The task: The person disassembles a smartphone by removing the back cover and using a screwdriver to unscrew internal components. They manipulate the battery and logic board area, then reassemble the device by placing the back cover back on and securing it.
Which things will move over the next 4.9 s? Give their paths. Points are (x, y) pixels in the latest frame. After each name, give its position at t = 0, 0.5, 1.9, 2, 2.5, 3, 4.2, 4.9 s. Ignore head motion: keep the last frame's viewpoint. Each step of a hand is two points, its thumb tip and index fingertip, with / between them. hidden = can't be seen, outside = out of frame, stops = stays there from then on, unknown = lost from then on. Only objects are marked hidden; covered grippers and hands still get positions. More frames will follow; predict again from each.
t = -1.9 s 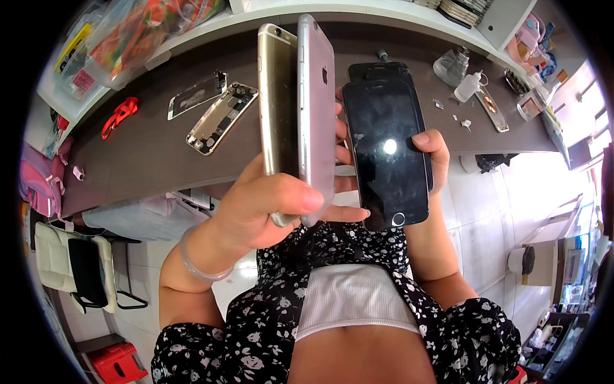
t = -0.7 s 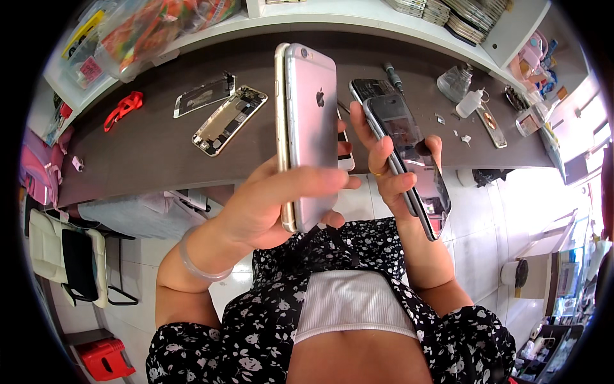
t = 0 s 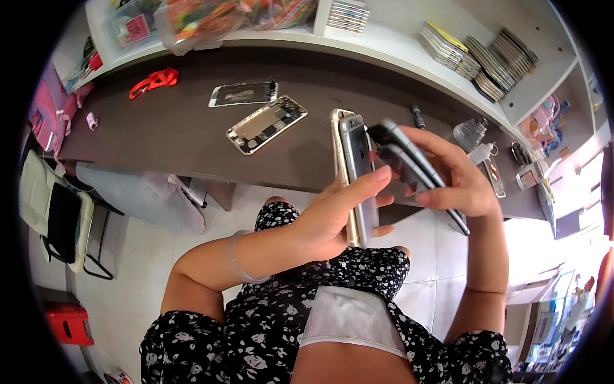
gold and silver phones bunched together: (353, 179) (339, 163) (327, 124) (335, 130) (347, 129) (338, 123) (396, 42) (381, 32)
space-gray phone with black screen: (414, 179) (386, 162) (351, 117) (357, 118) (373, 126) (359, 108) (392, 31) (383, 23)
space-gray phone with cracked screen: (422, 168) (399, 148) (463, 93) (446, 77) (411, 44) (426, 58) stops
left hand: (376, 160)/(381, 159) (359, 159)/(393, 126) (302, 82)/(358, 82) (312, 83)/(372, 90) (374, 109)/(391, 112) (381, 103)/(396, 118) (238, 113)/(247, 84) (233, 98)/(226, 82)
right hand: (422, 201)/(393, 131) (425, 180)/(376, 117) (452, 87)/(452, 63) (432, 69)/(437, 53) (401, 44)/(408, 38) (380, 163)/(370, 102) (376, 34)/(390, 28) (377, 28)/(386, 13)

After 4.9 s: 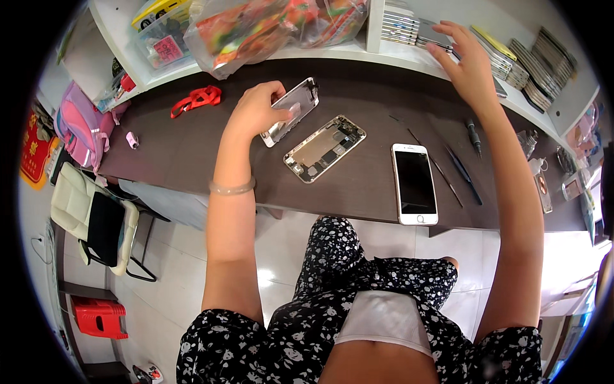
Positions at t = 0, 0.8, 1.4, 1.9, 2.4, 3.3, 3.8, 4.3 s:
detached white phone screen: (290, 112) (336, 154) (377, 179) (397, 122) (379, 155) (376, 171) (373, 173) (374, 145)
open gold phone chassis: (324, 149) (347, 142) (369, 176) (375, 173) (375, 178) (375, 174) (374, 176) (375, 148)
left hand: (288, 118)/(278, 101) (342, 173)/(325, 142) (366, 141)/(364, 123) (376, 96)/(365, 125) (378, 101)/(364, 125) (369, 125)/(361, 133) (364, 134)/(359, 133) (368, 109)/(366, 104)
right hand: (431, 44)/(436, 26) (420, 124)/(416, 112) (392, 228)/(376, 165) (435, 138)/(417, 122) (401, 188)/(390, 153) (387, 214)/(383, 173) (388, 218)/(382, 177) (392, 193)/(381, 139)

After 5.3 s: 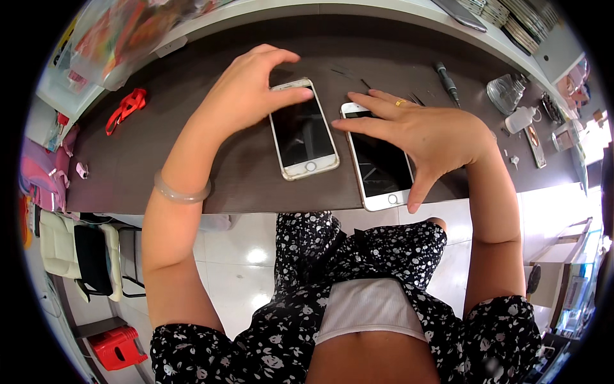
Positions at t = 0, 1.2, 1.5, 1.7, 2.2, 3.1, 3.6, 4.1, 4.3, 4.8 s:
detached white phone screen: (302, 130) (280, 146) stops
open gold phone chassis: (303, 132) hidden hidden hidden (283, 178) (283, 178) (283, 178) hidden hidden hidden
rose-gold phone with white front: (378, 157) (369, 147) (365, 142) (366, 146) (364, 145) (339, 153) (340, 153) (343, 159) (347, 162) (356, 166)
left hand: (300, 94)/(292, 60) (340, 191)/(387, 83) (340, 182)/(388, 86) (343, 179)/(382, 83) (343, 93)/(339, 91) (306, 92)/(298, 97) (311, 93)/(299, 98) (310, 97)/(293, 103) (313, 102)/(295, 107) (317, 105)/(314, 44)
right hand: (415, 208)/(342, 123) (393, 184)/(373, 159) (392, 194)/(362, 172) (398, 174)/(373, 152) (412, 41)/(407, 23) (384, 96)/(380, 91) (378, 100)/(380, 94) (411, 61)/(409, 54) (423, 64)/(424, 55) (534, 135)/(536, 130)

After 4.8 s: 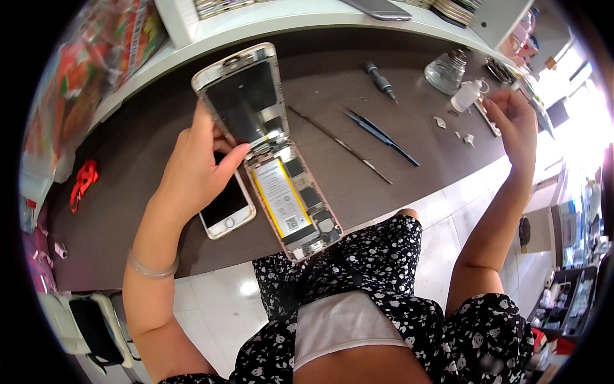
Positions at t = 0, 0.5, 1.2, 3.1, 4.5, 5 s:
gray precision screwdriver: (381, 82) (373, 70) (233, 123) (226, 127) (255, 111) (336, 88)
left hand: (242, 145)/(224, 84) (228, 128)/(218, 77) (248, 150)/(262, 138) (252, 164)/(256, 144) (251, 167)/(254, 145) (249, 169)/(252, 146)
right hand: (484, 104)/(485, 98) (373, 75)/(376, 62) (293, 118)/(279, 53) (280, 129)/(259, 70) (283, 111)/(267, 73) (342, 110)/(350, 88)

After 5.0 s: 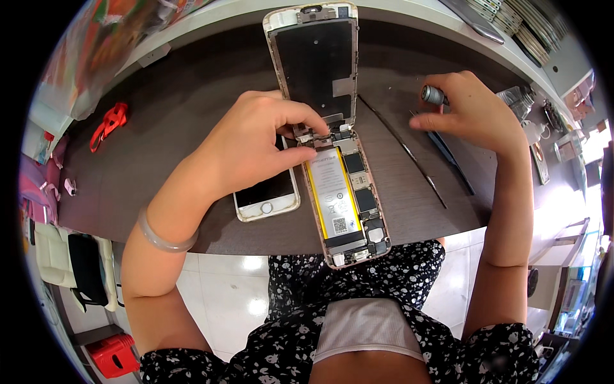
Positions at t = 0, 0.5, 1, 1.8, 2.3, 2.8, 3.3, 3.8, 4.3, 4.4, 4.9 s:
rose-gold phone with white front: (343, 198) (343, 195) (344, 197) (349, 199) (354, 205) (353, 205) (354, 206) (354, 206) (347, 201) stops
gray precision screwdriver: (433, 97) (410, 141) (449, 75) (460, 73) (399, 99) (443, 49) (412, 54) (417, 51) (448, 51) (436, 58) (389, 98)
thin metal pry tool: (405, 150) (386, 130) hidden hidden (391, 60) (391, 60) hidden hidden hidden hidden hidden
blue tweezers: (449, 156) (451, 185) hidden hidden hidden hidden (469, 107) stops
left hand: (308, 154)/(318, 131) (308, 154)/(317, 131) (310, 156)/(318, 131) (317, 160)/(329, 135) (320, 167)/(330, 139) (316, 166)/(326, 140) (313, 165)/(323, 140) (313, 166)/(322, 139) (295, 143)/(310, 133) (295, 143)/(308, 133) (301, 143)/(316, 133)
right hand: (419, 119)/(430, 99) (422, 153)/(430, 145) (452, 90)/(452, 76) (426, 58)/(422, 65) (368, 122)/(397, 29) (416, 49)/(417, 39) (394, 48)/(388, 50) (392, 56)/(392, 46) (417, 73)/(426, 19) (405, 81)/(433, 10) (360, 130)/(388, 40)

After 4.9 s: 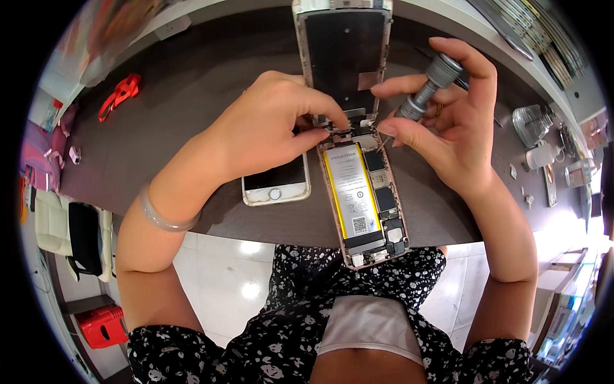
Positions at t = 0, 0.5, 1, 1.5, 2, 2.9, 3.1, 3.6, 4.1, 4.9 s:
gray precision screwdriver: (422, 96) (406, 99) (406, 103) (401, 103) (403, 106) (394, 101) (419, 84) (446, 56) (432, 57) (424, 84)
left hand: (323, 132)/(339, 123) (325, 131)/(342, 122) (326, 132)/(344, 123) (329, 138)/(343, 122) (337, 165)/(348, 127) stops
right hand: (387, 125)/(427, 37) (371, 130)/(413, 42) (367, 138)/(416, 46) (381, 140)/(408, 44) (399, 127)/(412, 42) (387, 135)/(400, 39) (401, 121)/(438, 16) (427, 66)/(428, 62) (417, 67)/(414, 67) (403, 117)/(414, 30)

